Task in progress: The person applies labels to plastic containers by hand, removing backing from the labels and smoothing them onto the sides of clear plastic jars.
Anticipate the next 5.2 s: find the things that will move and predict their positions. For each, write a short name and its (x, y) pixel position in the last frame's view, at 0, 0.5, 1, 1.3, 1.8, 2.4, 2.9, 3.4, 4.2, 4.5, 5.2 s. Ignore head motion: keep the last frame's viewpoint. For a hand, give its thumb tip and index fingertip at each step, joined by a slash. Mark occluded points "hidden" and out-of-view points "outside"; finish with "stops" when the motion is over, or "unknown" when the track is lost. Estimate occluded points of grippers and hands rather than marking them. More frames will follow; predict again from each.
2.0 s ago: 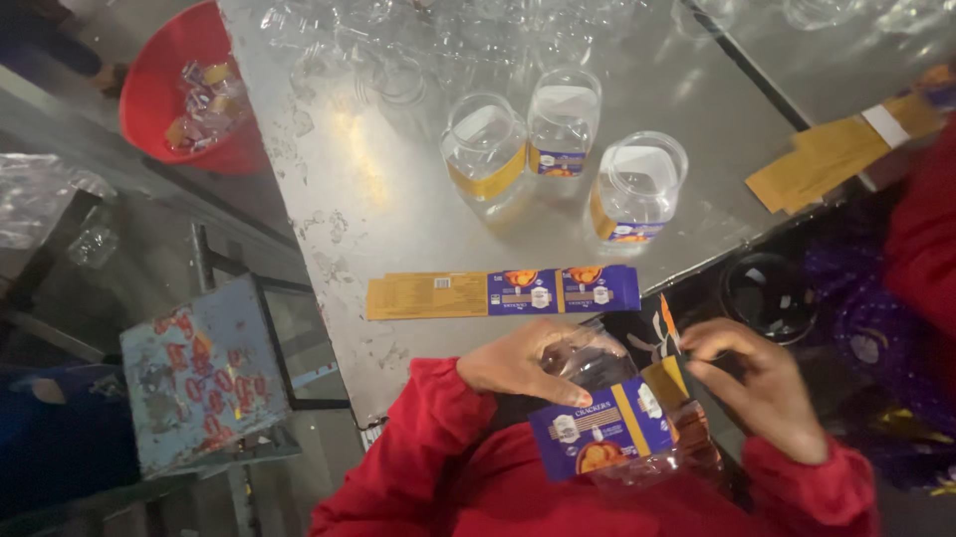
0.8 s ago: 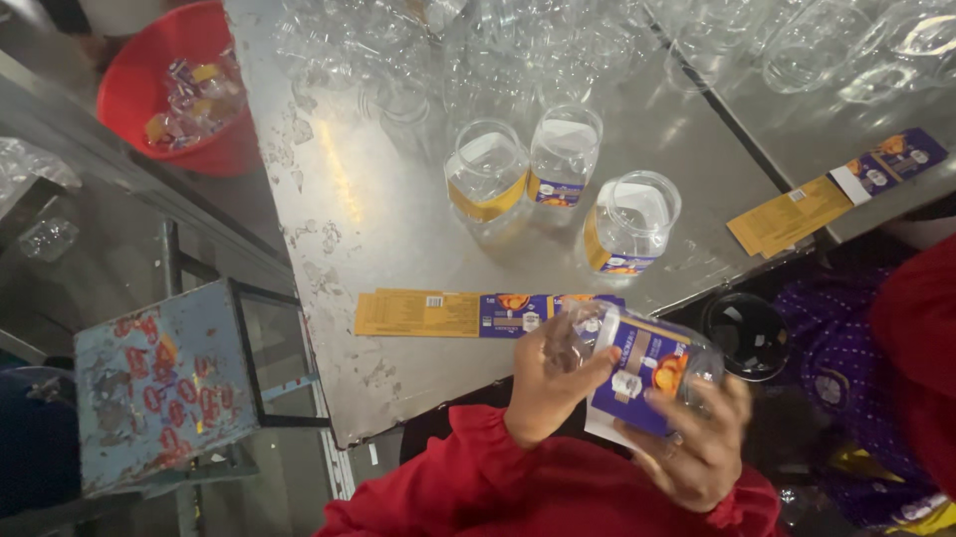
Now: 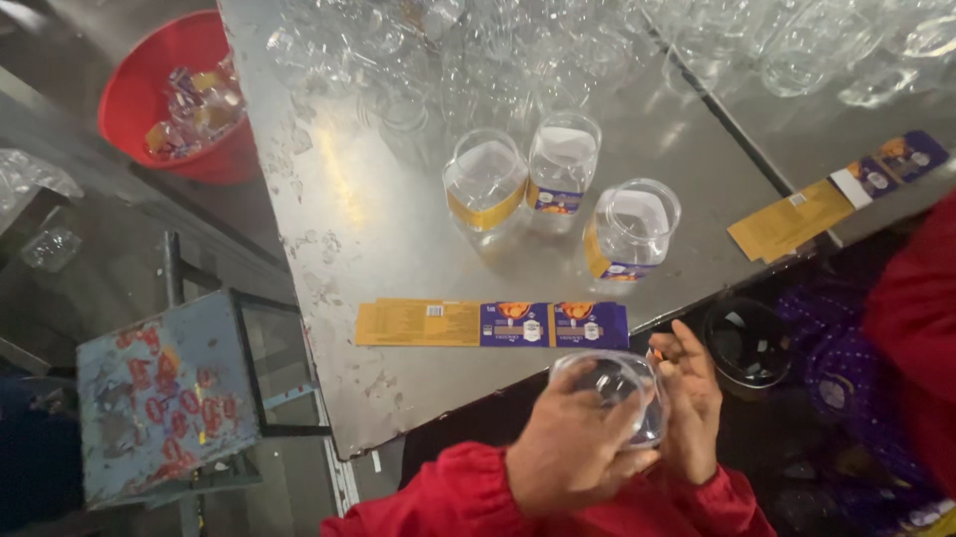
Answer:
clear plastic jar: (609, 400) (548, 226) (548, 234) stops
purple and yellow label: (635, 425) (584, 331) (546, 261) stops
purple and yellow label: hidden hidden hidden hidden (569, 330) (560, 329) (540, 354) (501, 348) (484, 346) stops
left hand: (657, 460)/(654, 382) (556, 274)/(565, 254) (567, 349)/(572, 333) (565, 347)/(558, 312) (567, 345)/(566, 335) (558, 347)/(560, 322) (634, 416)/(632, 396) (602, 400)/(606, 399) (597, 401)/(592, 397) (592, 398)/(585, 402) (589, 387)/(581, 383)
right hand: (663, 364)/(673, 323) (647, 380)/(645, 357) (643, 377)/(633, 362) (649, 369)/(641, 353) (654, 367)/(647, 351) (626, 344)/(623, 330) (649, 404)/(647, 392) (664, 369)/(639, 372) (600, 409)/(607, 393) (594, 414)/(608, 393) (657, 370)/(646, 364)

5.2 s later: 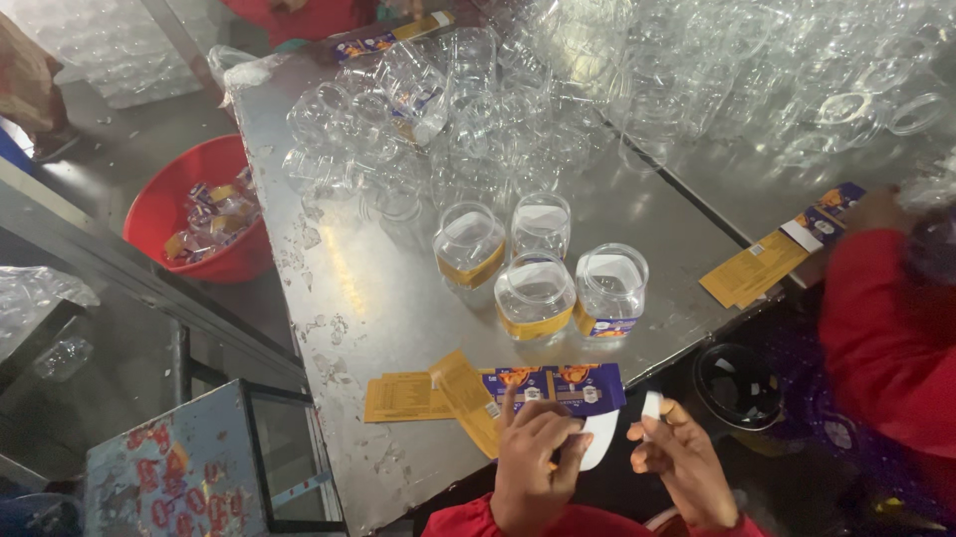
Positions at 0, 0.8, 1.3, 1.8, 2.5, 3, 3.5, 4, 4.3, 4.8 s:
purple and yellow label: (485, 415) (573, 444) (584, 423) (515, 469) (576, 441) (548, 426) (580, 432) (600, 425) stops
left hand: (588, 440)/(580, 436) (616, 477)/(620, 442) (546, 428)/(541, 411) (577, 457)/(579, 456) (560, 431)/(559, 423) (513, 409)/(513, 404) (531, 401)/(521, 384) (449, 199)/(447, 165) (475, 208)/(472, 155) (482, 252)/(454, 196)
right hand: (655, 421)/(644, 416) (609, 481)/(604, 469) (637, 449)/(632, 444) (586, 468)/(586, 454) (738, 381)/(738, 372) (626, 430)/(634, 405) (620, 428)/(614, 429) (622, 411)/(615, 414) unknown

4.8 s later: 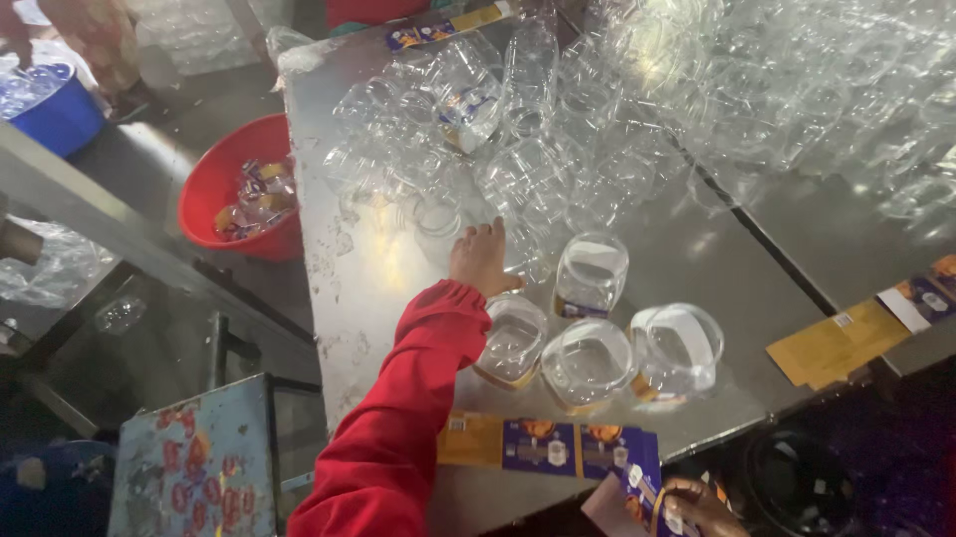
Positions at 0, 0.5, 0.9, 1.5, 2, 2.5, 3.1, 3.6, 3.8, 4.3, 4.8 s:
clear plastic jar: hidden (441, 292) (440, 480) outside outside outside outside (613, 500) (603, 521) outside outside
purple and yellow label: (635, 500) (694, 529) outside outside outside outside outside (615, 515) outside outside outside
left hand: (518, 285)/(494, 219) (448, 319)/(415, 240) (463, 487)/(417, 397) outside/(497, 498) (548, 514)/(508, 448) outside outside/(580, 496) (573, 514)/(546, 497) (573, 528)/(563, 474) outside/(581, 483) outside/(602, 516)
right hand: (665, 493)/(655, 491) (730, 530)/(715, 529) (889, 536)/(863, 527) (805, 534)/(786, 513) outside outside outside/(668, 508) outside outside outside (657, 523)/(688, 464)

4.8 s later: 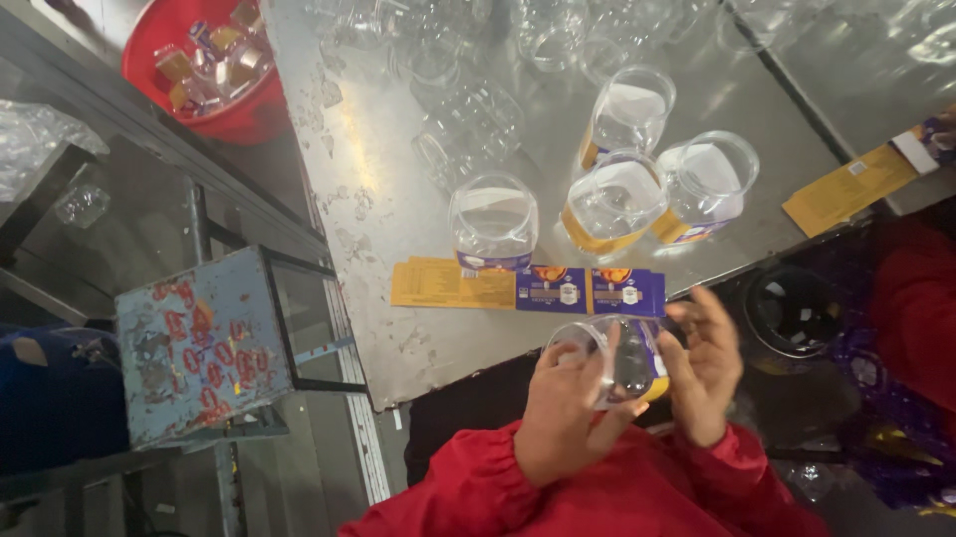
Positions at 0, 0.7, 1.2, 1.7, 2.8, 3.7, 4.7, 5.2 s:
clear plastic jar: (612, 206) (612, 206) (681, 216) outside hidden hidden hidden hidden
labeled clear plastic jar: (493, 222) (493, 222) (483, 228) (526, 189) (698, 300) hidden hidden hidden
labeled clear plastic jar: (627, 115) (627, 115) (719, 83) outside hidden hidden hidden hidden
labeled clear plastic jar: (702, 186) (702, 186) (826, 155) hidden hidden hidden hidden hidden
clear plastic jar: (609, 362) (572, 289) (552, 306) (585, 277) (698, 410) hidden hidden hidden
purple and yellow label: (600, 239) (600, 239) (639, 226) outside hidden hidden hidden hidden
purple and yellow label: (650, 370) (584, 295) (596, 274) (606, 256) (654, 370) hidden hidden hidden
purple and yellow label: hidden hidden hidden hidden hidden (531, 291) (835, 225) (603, 317)
left hand: (636, 407)/(615, 325) (606, 313)/(578, 266) (528, 258)/(510, 229) (562, 250)/(537, 214) (738, 405)/(742, 386) (617, 313)/(615, 289) (593, 292)/(593, 237) (585, 334)/(582, 328)
right hand: (657, 339)/(691, 289) (620, 169)/(629, 97) (732, 175)/(729, 142) outside (745, 404)/(763, 362) (897, 508)/(898, 499) (919, 311)/(921, 311) (609, 343)/(620, 325)

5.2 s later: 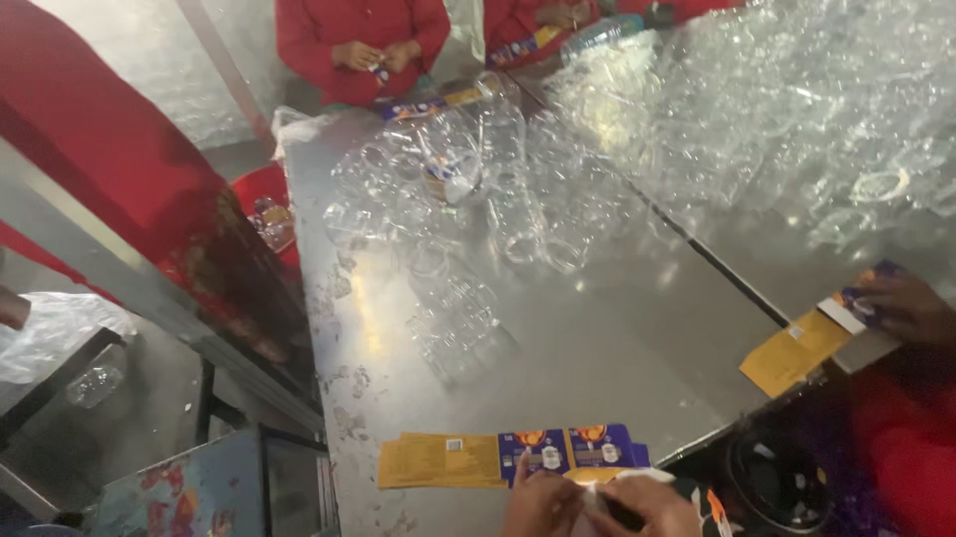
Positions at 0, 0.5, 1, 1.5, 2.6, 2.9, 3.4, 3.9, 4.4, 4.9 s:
clear plastic jar: (460, 334) (460, 334) (460, 334) (460, 334) (460, 334) (460, 334) (460, 334) (460, 334) (460, 334) (490, 469)
purple and yellow label: (595, 480) (580, 449) (572, 449) (584, 469) (600, 511) outside (592, 532) (555, 517) (651, 501) (728, 520)
left hand: (579, 501)/(576, 494) (594, 509)/(592, 496) (598, 516)/(597, 515) (573, 511)/(573, 504) (583, 519)/(567, 479) (580, 536)/(590, 513) (582, 516)/(584, 505) (546, 492)/(551, 488) (570, 475)/(535, 430) (526, 475)/(504, 392)
right hand: (603, 511)/(611, 489) (637, 490)/(632, 488) (610, 521)/(609, 498) (647, 498)/(640, 485) (639, 524)/(640, 524) (606, 535)/(609, 509) (714, 478)/(697, 484) (744, 457)/(749, 451) (710, 437)/(695, 409) (747, 367)/(724, 343)

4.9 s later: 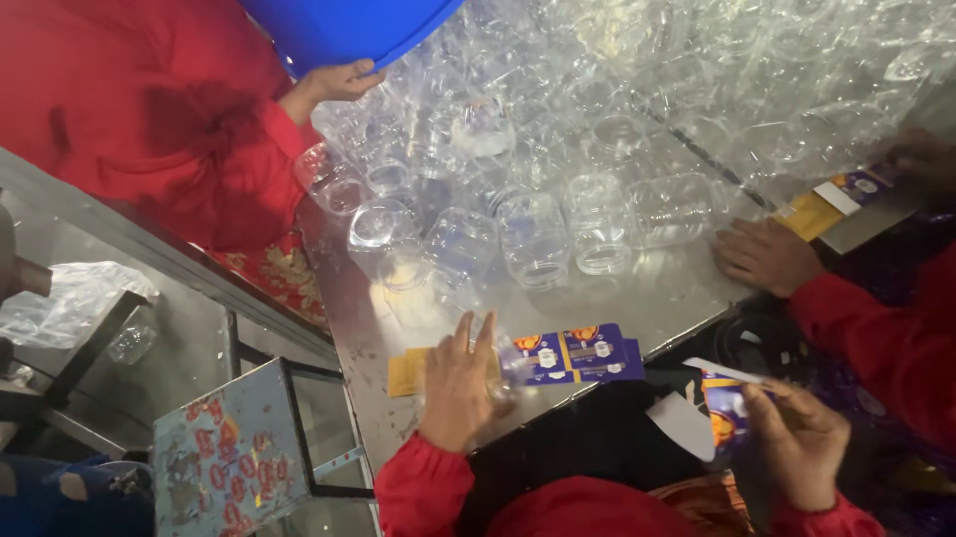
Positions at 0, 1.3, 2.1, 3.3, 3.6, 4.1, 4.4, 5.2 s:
clear plastic jar: (475, 380) (615, 436) (612, 404) (569, 420) (576, 458) (686, 261) stops
purple and yellow label: (714, 410) (610, 441) (610, 417) (591, 427) (576, 478) (658, 293) (650, 303) (650, 303)
purple and yellow label: hidden hidden hidden hidden (487, 370) (487, 370) (493, 373) (616, 285)
left hand: (514, 384)/(487, 308) (573, 439)/(585, 387) (572, 404)/(564, 368) (594, 455)/(568, 431) (578, 428)/(575, 425) (581, 393)/(570, 348) (561, 374)/(565, 368) (560, 380)/(544, 344)
right hand: (741, 266)/(719, 244) (739, 259)/(730, 238) (739, 262)/(734, 236) (619, 415)/(628, 366) (580, 486)/(562, 395) (668, 309)/(739, 264) (678, 350)/(689, 327) (765, 348)/(760, 349)

